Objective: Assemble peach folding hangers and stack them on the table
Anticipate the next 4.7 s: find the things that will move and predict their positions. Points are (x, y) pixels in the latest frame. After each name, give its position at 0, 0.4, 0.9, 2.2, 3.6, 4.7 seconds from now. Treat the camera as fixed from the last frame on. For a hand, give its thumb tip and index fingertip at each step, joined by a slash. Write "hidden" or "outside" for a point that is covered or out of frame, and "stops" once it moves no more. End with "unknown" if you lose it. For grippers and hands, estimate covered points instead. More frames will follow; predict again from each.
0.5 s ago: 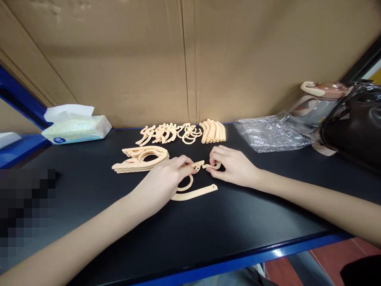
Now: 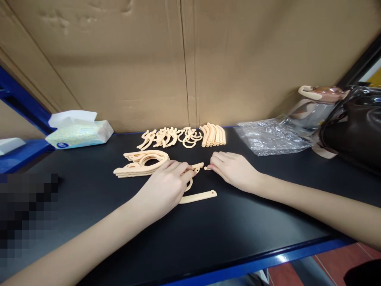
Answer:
peach folding hanger: (188, 188) (190, 188) (191, 176) (191, 171) (192, 174) (192, 171)
left hand: (186, 180)/(195, 176) (204, 200)/(201, 193) (198, 180)/(193, 185) (196, 180)/(193, 187) (198, 184)/(198, 188) (198, 180)/(198, 185)
right hand: (208, 167)/(215, 169) (211, 165)/(214, 168) (211, 168)/(213, 174) (209, 172)/(219, 175) (208, 179)/(218, 178) (207, 176)/(220, 177)

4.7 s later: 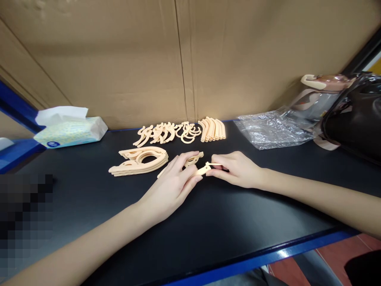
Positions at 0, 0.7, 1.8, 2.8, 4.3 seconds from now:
peach hanger end piece: (215, 164) (215, 168) (216, 173) (217, 177) (228, 187)
left hand: (199, 177)/(198, 182) (199, 179)/(198, 184) (199, 182)/(198, 186) (201, 181)/(205, 181) (208, 194)/(198, 175)
right hand: (208, 173)/(222, 172) (210, 174)/(220, 170) (210, 177)/(222, 172) (208, 191)/(222, 175) (226, 172)/(240, 173)

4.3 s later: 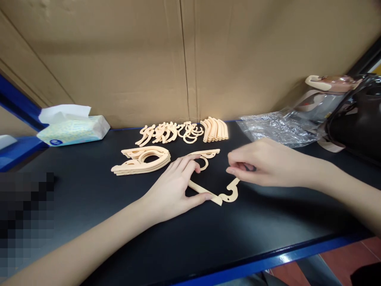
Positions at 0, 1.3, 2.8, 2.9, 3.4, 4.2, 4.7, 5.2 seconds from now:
peach folding hanger: (198, 173) (202, 173) (204, 172) (203, 174) (207, 179) (213, 184) (212, 184) (213, 192)
peach hanger end piece: (232, 189) (212, 190) (215, 175) (214, 174) (218, 171) (220, 164) (211, 162) hidden
left hand: (212, 196)/(202, 176) (199, 176)/(203, 160) (190, 171)/(199, 163) (186, 170)/(198, 163) (191, 172)/(199, 163) unknown
right hand: (231, 173)/(245, 175) (217, 207)/(216, 190) (221, 180)/(218, 180) (221, 181)/(217, 179) (220, 174)/(218, 173) (225, 176)/(222, 177) (218, 183)/(213, 174) (215, 194)/(209, 186)

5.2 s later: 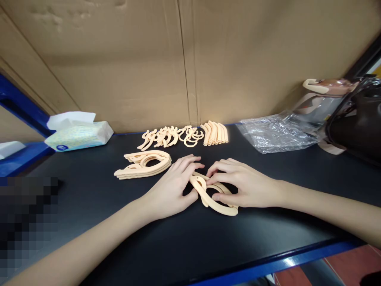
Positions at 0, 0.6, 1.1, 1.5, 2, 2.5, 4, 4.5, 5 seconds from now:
peach folding hanger: (213, 195) (215, 179) (215, 178) (214, 181) (214, 181) (211, 186) (210, 179) (211, 182) (207, 183)
left hand: (198, 188)/(205, 170) (199, 188)/(209, 178) (205, 192)/(207, 191) (204, 192)/(203, 192) (206, 193)/(207, 189) (205, 199)/(210, 169) (209, 201)/(208, 162) (212, 206)/(210, 161) (205, 203)/(207, 165)
right hand: (215, 197)/(208, 189) (218, 174)/(213, 177) (220, 166)/(213, 167) (221, 172)/(210, 171) (221, 172)/(209, 170) (220, 177)/(209, 172) (215, 168)/(217, 174) (216, 169)/(215, 175) (219, 149)/(212, 169)

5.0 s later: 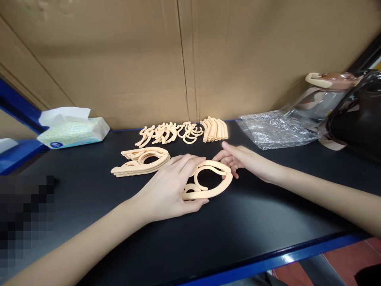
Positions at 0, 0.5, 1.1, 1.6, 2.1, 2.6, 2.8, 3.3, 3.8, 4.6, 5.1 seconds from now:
peach folding hanger: (207, 180) (151, 137) (143, 154) stops
left hand: (205, 201)/(207, 162) (157, 151)/(154, 124) (144, 159)/(146, 139) (149, 159)/(150, 141) (142, 165)/(147, 140) (141, 165)/(147, 140) (142, 165)/(148, 140) (129, 166)/(136, 135) (127, 167)/(133, 136) (130, 170)/(134, 137) (130, 171)/(134, 137)
right hand: (219, 145)/(212, 165) (215, 158)/(212, 165) (214, 161)/(211, 168) stops

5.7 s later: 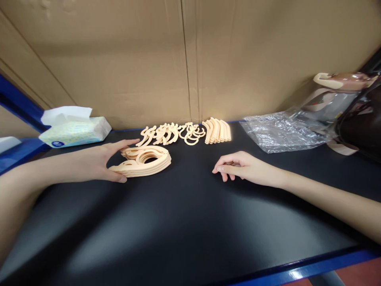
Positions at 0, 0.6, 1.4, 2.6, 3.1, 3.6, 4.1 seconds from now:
peach hanger end piece: hidden (161, 134) (161, 134) (162, 133) (194, 120) (204, 163) (201, 175)
left hand: (128, 174)/(135, 139) (124, 174)/(134, 140) (157, 129)/(147, 131) (167, 131)/(156, 135) (191, 135)/(182, 139) (197, 173)/(184, 170) (199, 175)/(188, 178)
right hand: (219, 169)/(215, 176) (218, 169)/(215, 177) (220, 169)/(217, 176) (223, 169)/(218, 175) (223, 169)/(217, 175) (220, 164)/(216, 159) (218, 166)/(218, 168)

